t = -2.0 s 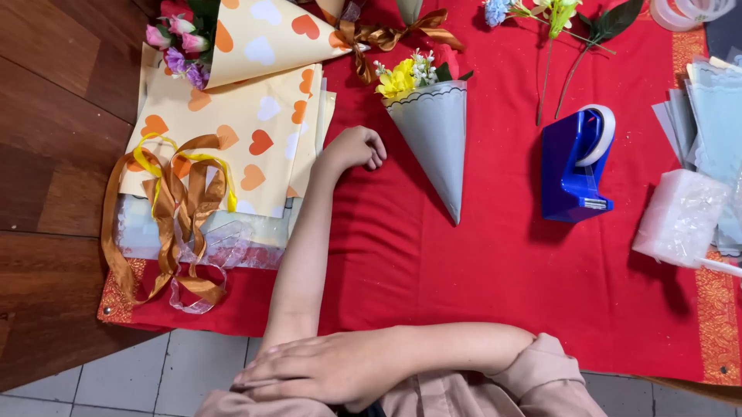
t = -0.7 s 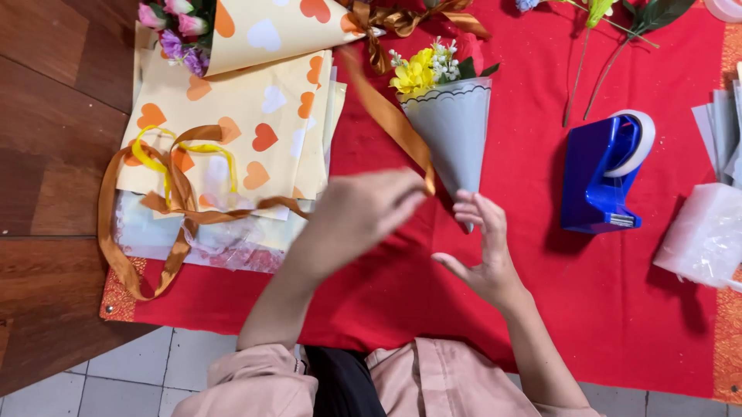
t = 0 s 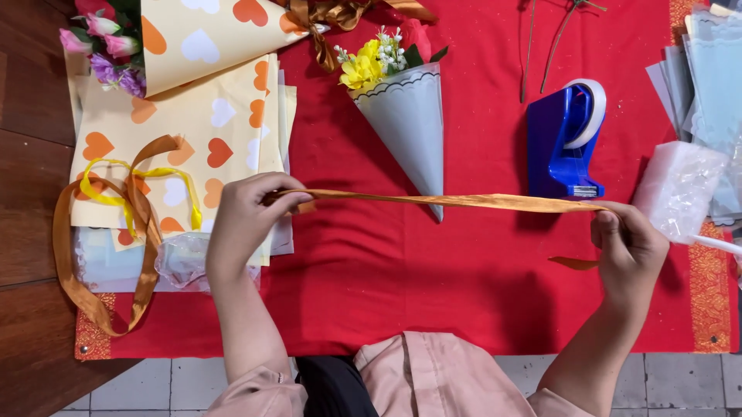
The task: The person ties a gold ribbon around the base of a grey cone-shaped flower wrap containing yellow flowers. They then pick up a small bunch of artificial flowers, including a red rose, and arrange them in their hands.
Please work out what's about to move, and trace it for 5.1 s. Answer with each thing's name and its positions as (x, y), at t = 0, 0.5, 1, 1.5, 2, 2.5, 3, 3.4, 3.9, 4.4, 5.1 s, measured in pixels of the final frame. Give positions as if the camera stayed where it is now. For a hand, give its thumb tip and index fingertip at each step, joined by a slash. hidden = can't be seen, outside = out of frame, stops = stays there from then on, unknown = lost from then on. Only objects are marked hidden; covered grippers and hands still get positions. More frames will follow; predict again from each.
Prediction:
gold satin ribbon: (446, 200) (430, 202) (429, 214) (426, 218) (429, 218) (432, 207) (431, 209) (430, 207) (392, 203) (450, 198) (426, 161)
grey cone-wrapped bouquet with yellow flowers: (406, 118) (406, 118) (406, 118) (406, 118) (408, 100) (405, 112) stops
left hand: (305, 194)/(307, 199) (271, 190)/(291, 189) (272, 202)/(291, 204) (399, 206)/(411, 205) (420, 215)/(415, 211) (394, 201)/(392, 196) (273, 179)/(246, 176) (232, 154)/(236, 152) (196, 158)/(202, 157) (419, 127)/(403, 138) (433, 116)/(453, 158)
right hand: (606, 210)/(594, 209) (567, 215)/(560, 205) (582, 218)/(556, 227) (444, 220)/(454, 206) (435, 198)/(446, 195) (434, 214)/(438, 211) (533, 229)/(538, 204) (577, 215)/(574, 207) (568, 219)/(561, 212) (562, 174)/(555, 144) (484, 165)/(480, 151)

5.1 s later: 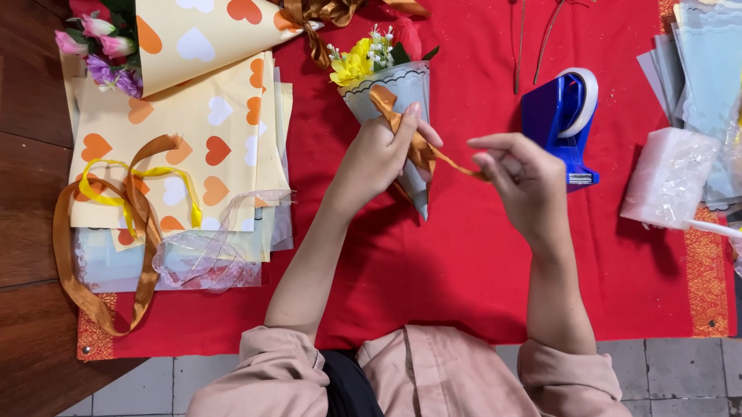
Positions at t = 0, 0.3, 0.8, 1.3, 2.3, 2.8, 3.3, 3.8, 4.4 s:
gold satin ribbon: (421, 153) (429, 157) (433, 155) (427, 188) (419, 191) (432, 191) (437, 191) (436, 189) (436, 185)
left hand: (425, 107)/(447, 149) (459, 140)/(457, 153) (425, 159)/(429, 158) (307, 168)/(322, 206) (264, 138)/(226, 109) (427, 198)/(422, 192) (423, 199)/(417, 200) (414, 200)/(408, 201) (411, 203)/(404, 202)
right hand: (477, 155)/(474, 142) (451, 176)/(458, 145) (456, 164)/(446, 122) (531, 109)/(515, 104) (483, 151)/(474, 141) (448, 184)/(448, 183) (460, 175)/(459, 182) (469, 168)/(464, 177) (479, 156)/(471, 168)

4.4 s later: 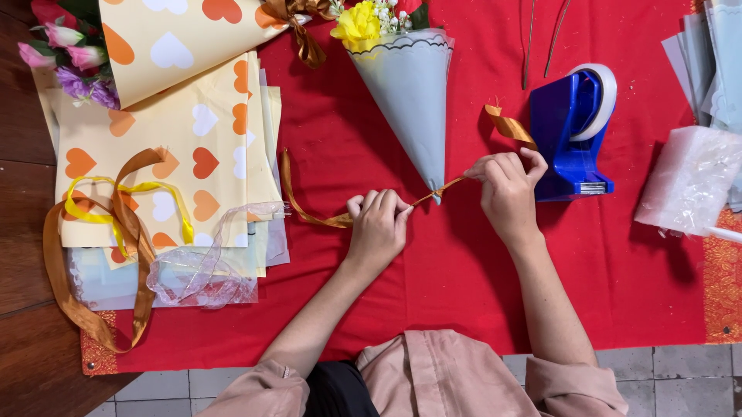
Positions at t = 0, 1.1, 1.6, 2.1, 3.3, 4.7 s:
gold satin ribbon: (436, 192) (418, 197) (416, 199) (423, 196) stops
left hand: (410, 213)/(402, 213) (397, 213)/(390, 194) (407, 214)/(404, 198) (413, 204)/(405, 207) (398, 217)/(393, 201) (376, 216)/(375, 222)
right hand: (482, 163)/(473, 177) (441, 195)/(444, 187) (424, 199)/(420, 190) (461, 180)/(449, 189) (468, 186)/(444, 192) (467, 185)/(443, 190)

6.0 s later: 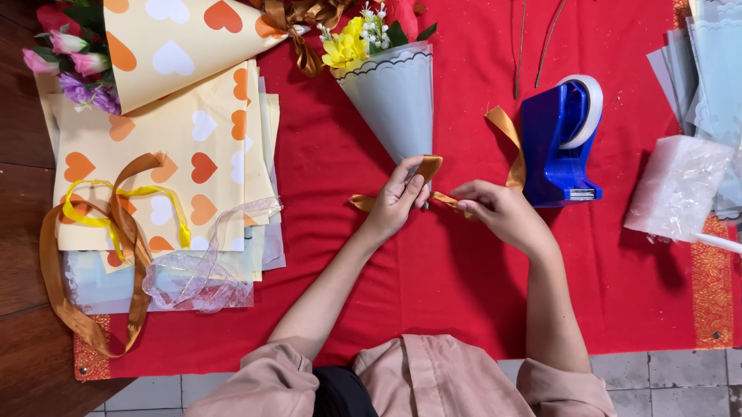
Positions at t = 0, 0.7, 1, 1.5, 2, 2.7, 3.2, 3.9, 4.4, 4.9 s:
gold satin ribbon: (436, 193) (426, 192) (427, 194) (426, 192) (410, 187) (417, 178) (419, 179) (423, 184) (429, 188) (426, 193)
left hand: (420, 177)/(430, 157) (415, 179)/(419, 157) (415, 178)/(419, 155) (416, 180)/(422, 156) (432, 206)/(432, 196) (410, 177)/(426, 162) (422, 184)/(429, 183) (436, 180)/(440, 175) (431, 175)/(416, 183) (433, 193)/(417, 194)
right hand: (458, 205)/(452, 194) (443, 207)/(441, 191) (454, 214)/(446, 195) (452, 200)/(451, 174) (413, 191)/(408, 175) (419, 190)/(426, 182) (422, 191)/(422, 189) (446, 183)/(446, 185) (431, 199)/(423, 208) (429, 196)/(438, 160)

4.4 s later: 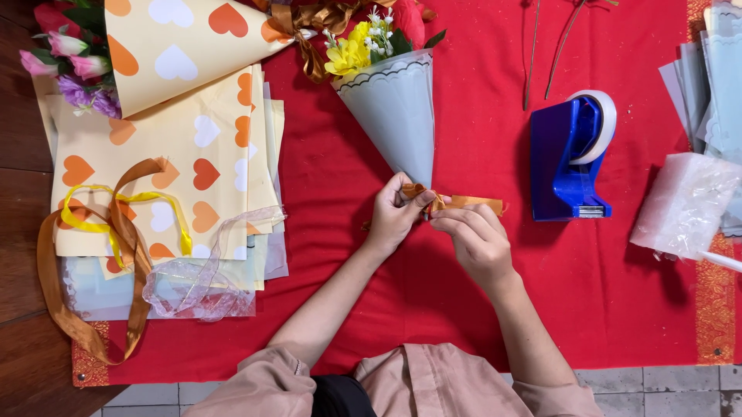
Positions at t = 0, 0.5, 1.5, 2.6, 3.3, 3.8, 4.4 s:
gold satin ribbon: (437, 204) (434, 207) (426, 201) (424, 202) (416, 212) stops
left hand: (439, 189)/(423, 196) (441, 207)/(424, 207) (433, 199)/(418, 206) (396, 211)/(375, 208) (396, 196)/(395, 194) stops
right hand: (440, 217)/(432, 225) (437, 211)/(448, 176) (436, 208)/(441, 203) (490, 182)/(479, 159) (428, 232)/(425, 233) (436, 208)/(423, 191) (432, 240)/(424, 239)

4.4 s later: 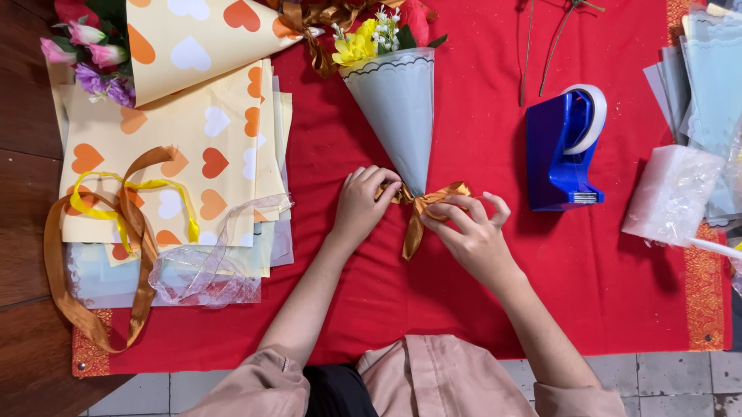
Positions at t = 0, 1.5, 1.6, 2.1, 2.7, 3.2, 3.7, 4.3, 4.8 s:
grey cone-wrapped bouquet with yellow flowers: (394, 103) (394, 103) (394, 103) (394, 103) (394, 103) (394, 103) (394, 103) (403, 108) (429, 103)
left hand: (399, 185)/(397, 181) (344, 135)/(344, 127) (344, 135)/(344, 126) (347, 136)/(347, 129) (353, 137)/(349, 120) (357, 139)/(354, 119) (347, 117)/(342, 103) (342, 62)/(347, 48) (373, 63)/(362, 43)
right hand: (436, 223)/(428, 223) (500, 120)/(495, 108) (496, 120)/(491, 109) (478, 124)/(473, 112) (474, 124)/(468, 114) (472, 124)/(462, 117) (455, 110)/(452, 90) (471, 76)/(450, 63) (514, 65)/(482, 52)

